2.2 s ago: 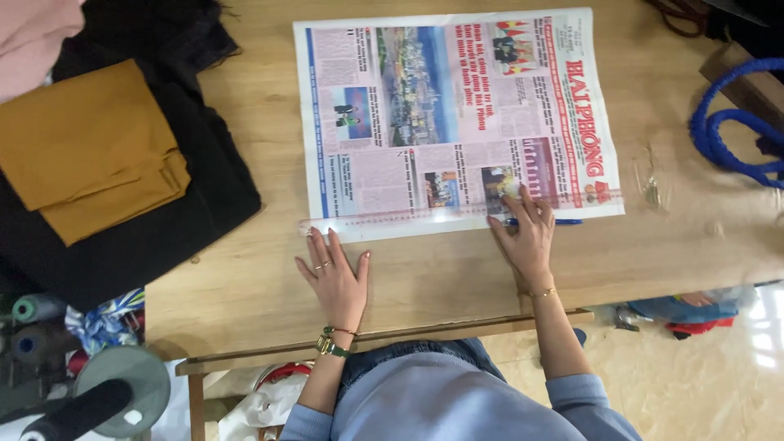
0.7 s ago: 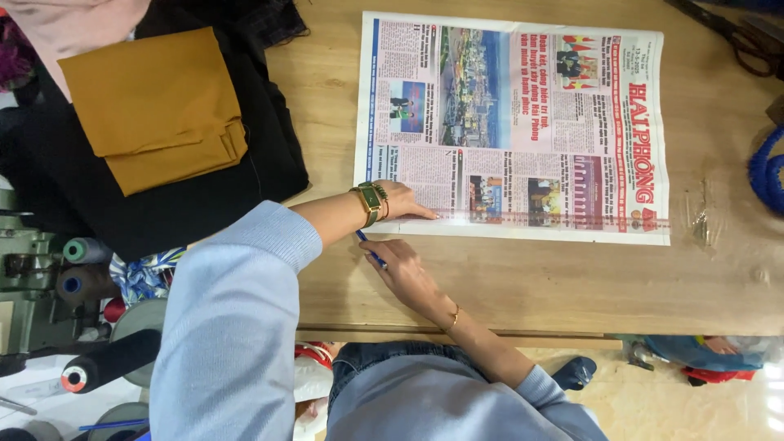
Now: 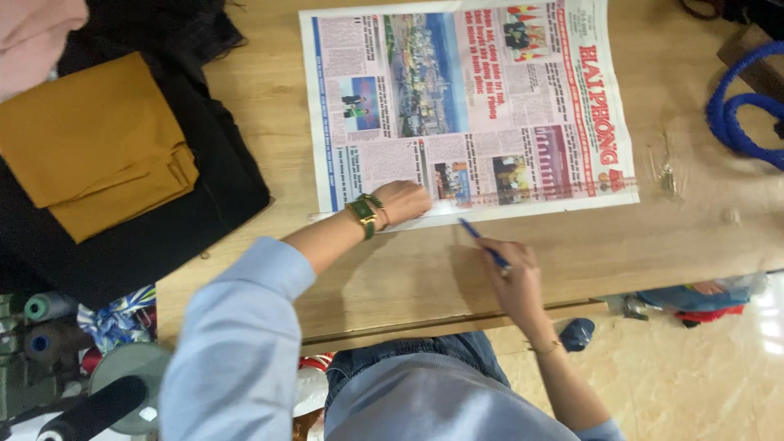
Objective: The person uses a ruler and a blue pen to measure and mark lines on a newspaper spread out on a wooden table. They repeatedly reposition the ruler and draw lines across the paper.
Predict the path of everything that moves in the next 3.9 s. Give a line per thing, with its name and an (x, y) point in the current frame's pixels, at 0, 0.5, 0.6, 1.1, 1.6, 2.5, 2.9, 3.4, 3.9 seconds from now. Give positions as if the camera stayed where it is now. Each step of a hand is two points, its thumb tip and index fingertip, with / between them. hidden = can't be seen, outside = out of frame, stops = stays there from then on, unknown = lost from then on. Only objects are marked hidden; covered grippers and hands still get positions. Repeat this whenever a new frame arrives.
clear plastic ruler with red markings: (475, 201) (466, 202) (464, 204) (455, 207) (444, 213) (450, 214) (467, 207) (473, 212) (480, 194)
blue pen: (484, 244) (471, 240) (499, 230) (576, 226) (618, 215) (549, 241) (610, 245) (554, 204) (587, 198)
left hand: (422, 210)/(414, 212) (493, 193)/(501, 206) (495, 195)/(498, 208) (535, 195)/(522, 201) (563, 199)/(563, 205) (577, 202)/(568, 206) (498, 217)/(519, 202) (444, 231)/(430, 212) (477, 197)/(471, 176)
right hand: (483, 255)/(479, 245) (464, 242)/(458, 233) (499, 236)/(493, 228) (575, 229)/(570, 222) (624, 219)/(615, 212) (542, 241)/(538, 235) (612, 241)/(603, 220) (511, 216)/(509, 196) (535, 213)/(540, 205)

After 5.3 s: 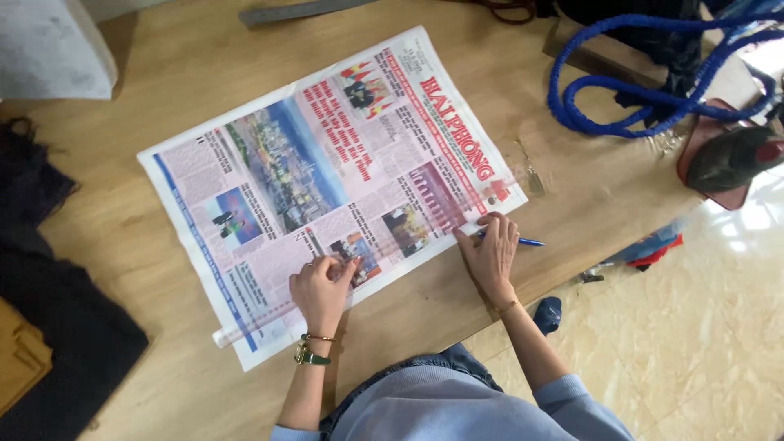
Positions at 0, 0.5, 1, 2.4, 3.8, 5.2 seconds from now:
blue pen: (511, 239) (512, 237) (513, 236) (521, 232) (527, 193) (451, 225)
left hand: (358, 262)/(339, 273) (343, 277)/(321, 278) (348, 271)/(317, 276) (361, 261)/(345, 257) (505, 240)/(489, 201) (423, 282)/(389, 261)
right hand: (454, 234)/(481, 226) (453, 233)/(478, 203) (454, 233)/(476, 204) (469, 233)/(486, 203) (505, 191)/(511, 190) (428, 228)/(435, 228)

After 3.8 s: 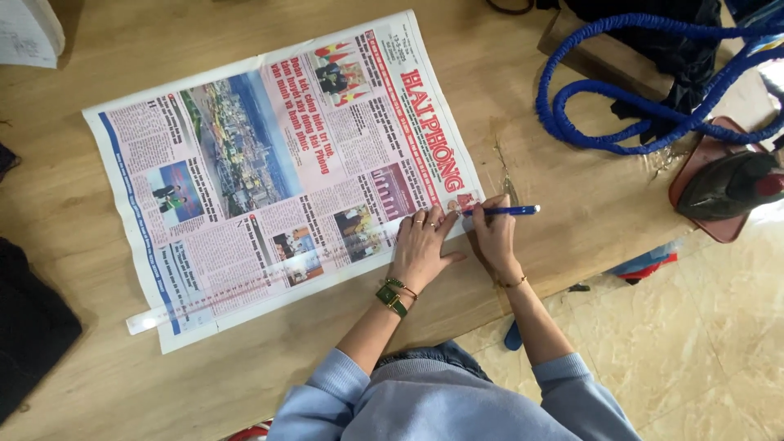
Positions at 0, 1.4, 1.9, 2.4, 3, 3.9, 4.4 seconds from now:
blue pen: (502, 211) (410, 232) (404, 236) (401, 237) (409, 232) (324, 263) (328, 258)
left hand: (466, 258)/(456, 213) (368, 288)/(336, 260) (368, 292)/(337, 258) (366, 294)/(336, 259) (357, 291)/(331, 261) (292, 317)/(260, 288) (288, 316)/(259, 290)
right hand: (479, 204)/(486, 204) (387, 231)/(393, 232) (383, 234)/(387, 235) (381, 235)/(386, 235) (384, 233)/(388, 234) (303, 265)/(307, 266) (306, 261)/(308, 264)

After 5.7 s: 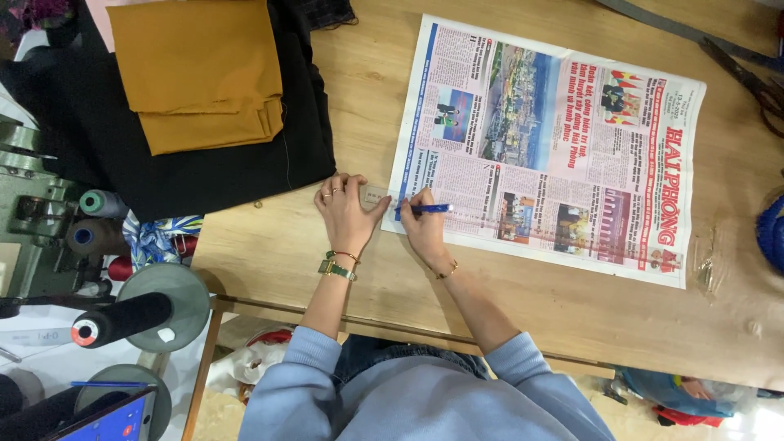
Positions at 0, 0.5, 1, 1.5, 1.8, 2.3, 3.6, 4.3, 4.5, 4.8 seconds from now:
clear plastic ruler with red markings: (518, 227) (523, 229) (524, 231) (525, 229) (528, 228) (529, 230) (532, 128) (529, 126) (533, 122) (535, 108)
blue pen: (425, 208) (468, 239) (584, 266) (603, 266) (596, 233) (587, 235) (622, 166) (638, 151) (644, 145) (643, 145)
left hand: (387, 201)/(363, 185) (389, 201)/(365, 185) (528, 263)/(533, 230) (565, 291)/(571, 254) (573, 295)/(585, 249) (521, 249)/(551, 215) (507, 162)/(500, 128) (506, 164)/(504, 124) (510, 162)/(502, 123) (512, 144)/(500, 112)
right hand: (404, 200)/(410, 206) (455, 212)/(445, 204) (568, 254)/(585, 242) (587, 253)/(595, 242) (576, 232)/(585, 211) (567, 231)/(577, 220) (613, 154)/(627, 148) (620, 140)/(634, 139) (629, 134)/(642, 135) (630, 136)/(642, 137)

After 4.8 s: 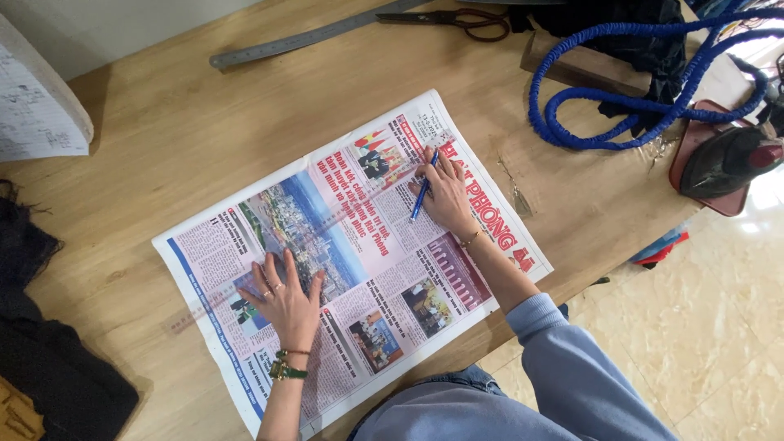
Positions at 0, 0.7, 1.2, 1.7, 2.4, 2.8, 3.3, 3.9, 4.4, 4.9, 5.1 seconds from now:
clear plastic ruler with red markings: (312, 232) (309, 218) (309, 215) (310, 214) (315, 213) (310, 217) (310, 219) (308, 216) stops
blue pen: (424, 185) (423, 185) (424, 182) (427, 182) (471, 133) (470, 138) (480, 132) (398, 167) (385, 175) stops
left hand: (320, 275)/(289, 253) (306, 251)/(278, 233) (306, 249)/(278, 232) (304, 247)/(278, 230) (437, 173)/(431, 151) (436, 171)/(430, 152) (436, 170)/(429, 152) (366, 214)/(351, 201) stops
right hand: (407, 187)/(418, 177) (406, 185)/(418, 174) (407, 185)/(417, 174) (408, 183)/(415, 169) (448, 135)/(457, 134) (450, 138)/(457, 139) (457, 136)/(462, 136) (379, 169)/(385, 170) (364, 180)/(370, 179) stops

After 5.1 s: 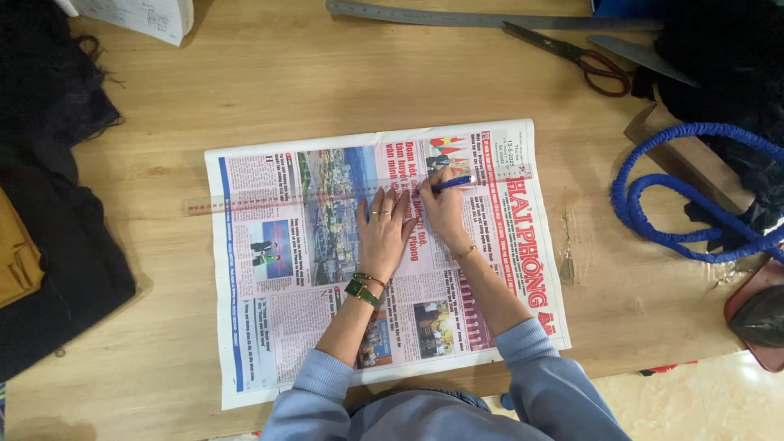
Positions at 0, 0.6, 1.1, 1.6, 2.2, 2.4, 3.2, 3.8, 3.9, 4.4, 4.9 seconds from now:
clear plastic ruler with red markings: (360, 190) (362, 189) (361, 195) (356, 196) (350, 193) (350, 191) (341, 195) stops
blue pen: (447, 185) (458, 177) (420, 178) (375, 192) (375, 193) (377, 192) (275, 200) (266, 204) (267, 206) (303, 247) (263, 227)
left hand: (417, 218)/(407, 194) (409, 218)/(399, 194) (239, 230)/(221, 213) (228, 238)/(217, 214) (230, 237)/(218, 209) (228, 236)/(215, 208) (224, 238)/(207, 207) stops
right hand: (424, 182)/(431, 185) (434, 181)/(436, 182) (399, 177)/(402, 178) (352, 185)/(358, 191) (356, 188)/(359, 192) (358, 187)/(362, 191) (244, 199)/(254, 200) (241, 199)/(247, 200) (246, 204)/(247, 205) (285, 246)/(287, 243) (242, 226)/(244, 225)

